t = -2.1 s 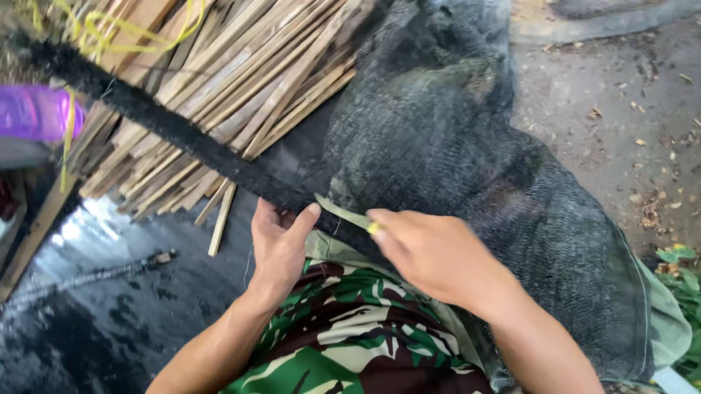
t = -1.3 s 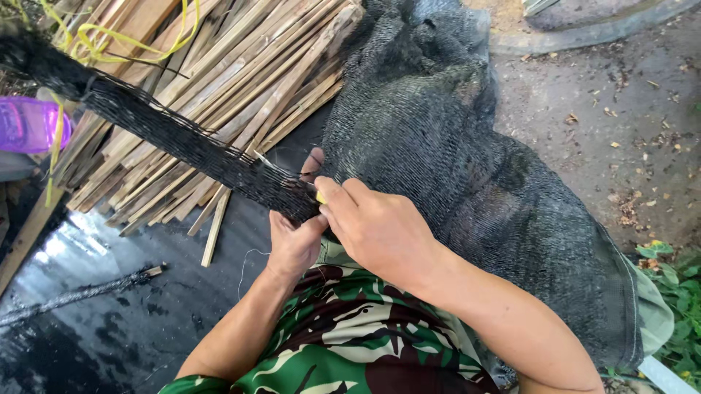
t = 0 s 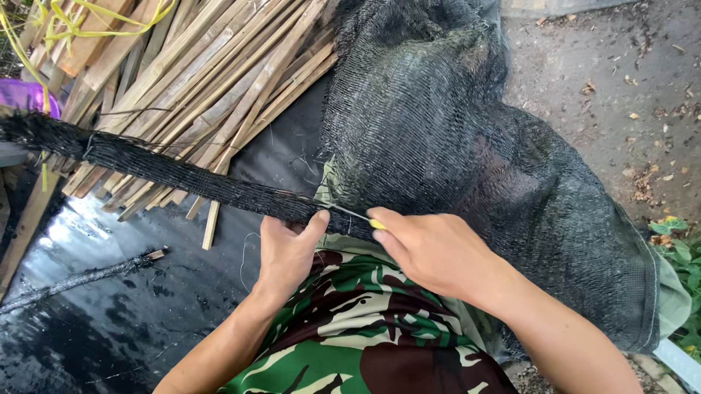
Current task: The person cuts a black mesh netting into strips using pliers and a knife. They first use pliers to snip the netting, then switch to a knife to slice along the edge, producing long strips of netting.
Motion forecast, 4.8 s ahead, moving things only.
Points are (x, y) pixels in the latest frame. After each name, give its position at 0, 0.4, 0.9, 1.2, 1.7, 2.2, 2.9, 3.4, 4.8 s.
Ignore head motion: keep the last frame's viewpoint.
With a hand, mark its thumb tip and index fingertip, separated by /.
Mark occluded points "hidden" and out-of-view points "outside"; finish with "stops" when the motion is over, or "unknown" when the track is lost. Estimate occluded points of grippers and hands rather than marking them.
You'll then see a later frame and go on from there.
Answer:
yellow-handled knife: (368, 221) (360, 216) (376, 229) (394, 234) (380, 229) (329, 221) (436, 198) (389, 239) (409, 256)
wooden stick wrapped in black mesh: (257, 199) (258, 199) (248, 206) (247, 213) (245, 220) (259, 216) (251, 214) (259, 200) (298, 211)
left hand: (323, 212)/(321, 212) (327, 215)/(323, 209) (318, 215)/(311, 208) (315, 226)/(299, 210) (320, 225)/(307, 214) (319, 227)/(308, 186) (312, 222)/(305, 199) (331, 223)/(320, 209) (364, 243)/(350, 225)
right hand: (378, 237)/(373, 214) (362, 231)/(373, 223) (375, 236)/(386, 229) (393, 245)/(397, 235) (394, 246)/(401, 232) (339, 243)/(347, 221) (442, 229)/(463, 204) (401, 255)/(397, 240) (420, 270)/(415, 262)

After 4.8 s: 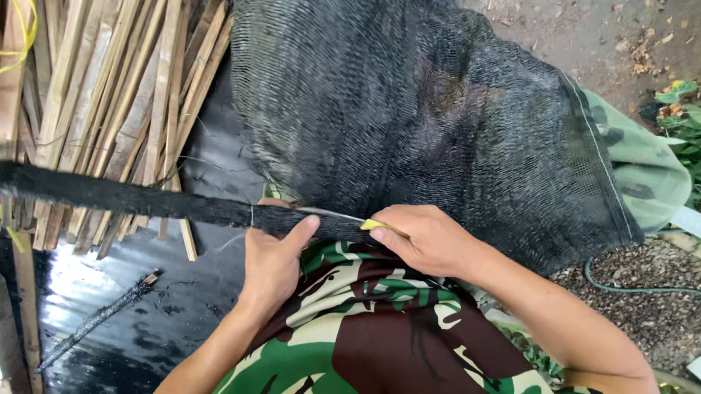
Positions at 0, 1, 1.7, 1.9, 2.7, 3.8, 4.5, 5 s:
yellow-handled knife: (363, 222) (382, 231) (456, 208) (440, 224) (394, 229) (408, 232) (407, 234) (424, 233)
wooden stick wrapped in black mesh: (230, 212) (220, 226) (297, 105) (286, 121) (241, 170) (262, 161) (262, 154) (256, 142)
left hand: (313, 224)/(294, 208) (291, 228)/(269, 227) (344, 145)/(333, 110) (363, 177)/(360, 151) (351, 222)/(343, 213) (362, 196)/(341, 200) (357, 193)/(332, 186) (338, 183)/(313, 174)
right hand: (376, 235)/(372, 226) (393, 244)/(406, 239) (444, 262)/(456, 234) (429, 258)/(437, 241) (400, 245)/(403, 233) (413, 246)/(427, 250) (414, 248)/(428, 252) (424, 244)/(437, 250)

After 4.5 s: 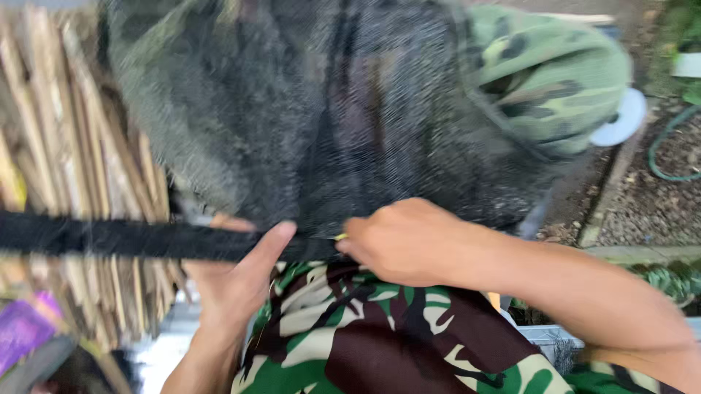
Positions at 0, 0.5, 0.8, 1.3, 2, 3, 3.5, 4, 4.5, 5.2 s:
yellow-handled knife: (338, 238) (358, 227) (355, 240) (389, 233) (334, 229) (348, 229) (382, 240) (411, 209) (540, 238) (511, 86)
wooden stick wrapped in black mesh: (148, 241) (136, 234) (134, 238) (112, 231) (110, 238) (231, 236) (330, 257) (415, 218) (403, 232) (285, 247)
black mesh netting sheet: (323, 115) (323, 115) (323, 115) (323, 115) (323, 115) (323, 115) (323, 115) (364, 99) (341, 111) (369, 84)
left hand: (275, 221)/(243, 229) (250, 222)/(220, 228) (237, 218)/(204, 223) (220, 226)/(213, 209) (171, 233)/(181, 228) (241, 259)/(253, 262) (329, 229)/(408, 214) (417, 245)/(393, 221) (410, 241)/(383, 216) (189, 302)/(156, 266)
right hand: (347, 250)/(373, 242) (358, 239)/(385, 235) (361, 251)/(388, 247) (396, 242)/(407, 242) (340, 251)/(344, 228) (342, 234)/(353, 225) (380, 246)/(393, 235) (425, 234)/(443, 216) (484, 234)/(508, 232) (518, 139)/(482, 150)

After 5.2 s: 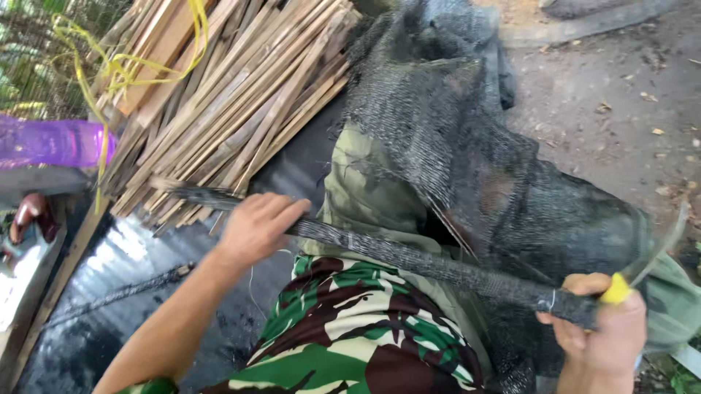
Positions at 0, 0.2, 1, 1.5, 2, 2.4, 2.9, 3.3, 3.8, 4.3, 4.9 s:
yellow-handled knife: (630, 276) (554, 291) (605, 299) (648, 306) (644, 243) outside (596, 251) (594, 235) (628, 219) (584, 216) (683, 271)
wooden stick wrapped in black mesh: (394, 254) (423, 229) (639, 43) outside (630, 124) (649, 97) (672, 45) (676, 33) (655, 53) (613, 51) (612, 49)
left hand: (288, 236)/(306, 197) (253, 175)/(241, 140) outside outside (603, 229)/(609, 190) (594, 242)/(625, 170) (603, 224)/(643, 148) (606, 227)/(648, 153) (596, 220)/(621, 144) (571, 231)/(589, 159) (545, 233)/(566, 187)
right hand: (614, 312)/(577, 303) (552, 267)/(528, 273) (486, 382)/(495, 368) (583, 291)/(645, 262) (614, 218)/(603, 219) outside (611, 266)/(611, 217) (603, 253)/(604, 206) (617, 257)/(654, 224) (573, 246)/(603, 215) (649, 248)/outside

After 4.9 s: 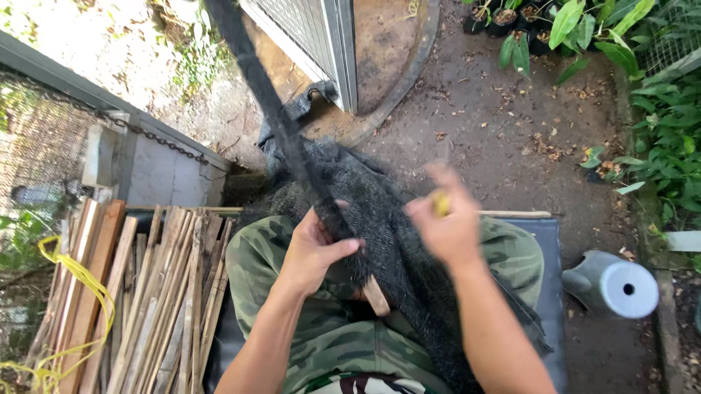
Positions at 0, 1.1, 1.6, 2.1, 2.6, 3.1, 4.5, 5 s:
yellow-handled knife: (440, 202) (397, 224) (372, 216) (375, 200) (484, 170) (474, 165) (377, 234) (400, 230)
wooden stick wrapped in black mesh: (285, 131) (353, 144) (343, 157) (364, 158) (370, 163) (406, 190) (375, 230) (382, 233)
left hand: (356, 244)/(346, 207) (351, 217)/(345, 186) (359, 214)/(354, 195) (366, 203)/(376, 206) (372, 198)/(376, 200) (345, 283)/(335, 271) (383, 225)/(391, 207) (376, 214)/(372, 212)
right hand: (415, 204)/(432, 167) (366, 241)/(375, 223) (386, 221)/(381, 181) (389, 214)/(382, 191) (473, 163)/(487, 138) (425, 176)/(480, 129) (378, 240)/(385, 239) (396, 226)/(400, 237)

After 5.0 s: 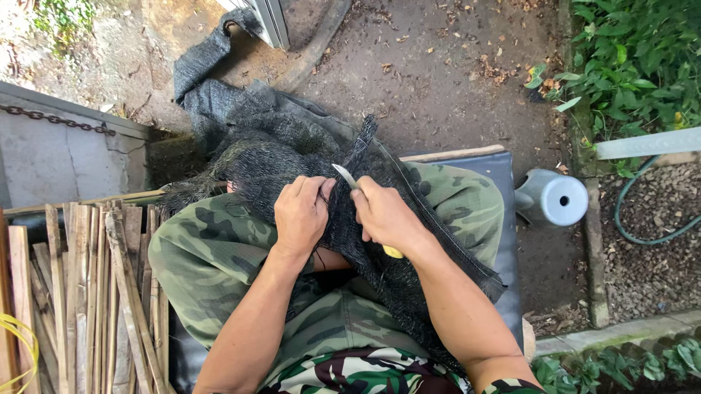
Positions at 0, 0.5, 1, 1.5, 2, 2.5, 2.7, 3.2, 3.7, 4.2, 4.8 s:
yellow-handled knife: (359, 197) (347, 198) (402, 160) (408, 153) (404, 160) (412, 151) (389, 156) (416, 150) (343, 210) (368, 172) (326, 269)
wooden stick wrapped in black mesh: (340, 202) (334, 211) (338, 212) (347, 212) (350, 209) (325, 247) (309, 250) (320, 247) (292, 235) (314, 239) (248, 207)
left hand: (330, 182)/(325, 181) (334, 186)/(332, 185) (333, 180)/(322, 164) (346, 209)/(347, 193) (341, 217)/(341, 200) (16, 310)/(24, 298) (266, 272)/(253, 254) (39, 275)/(5, 281) (285, 263)/(282, 275) (301, 269)/(318, 263) (236, 170)/(267, 170)
right hand: (354, 194)/(361, 204) (339, 194)/(344, 205) (384, 150)/(389, 146) (386, 147)/(391, 145) (372, 154)/(404, 121) (378, 137)/(397, 107) (352, 145)/(369, 115) (384, 137)/(400, 113) (316, 200)/(315, 195) (361, 152)/(337, 138) (314, 287)/(322, 233)

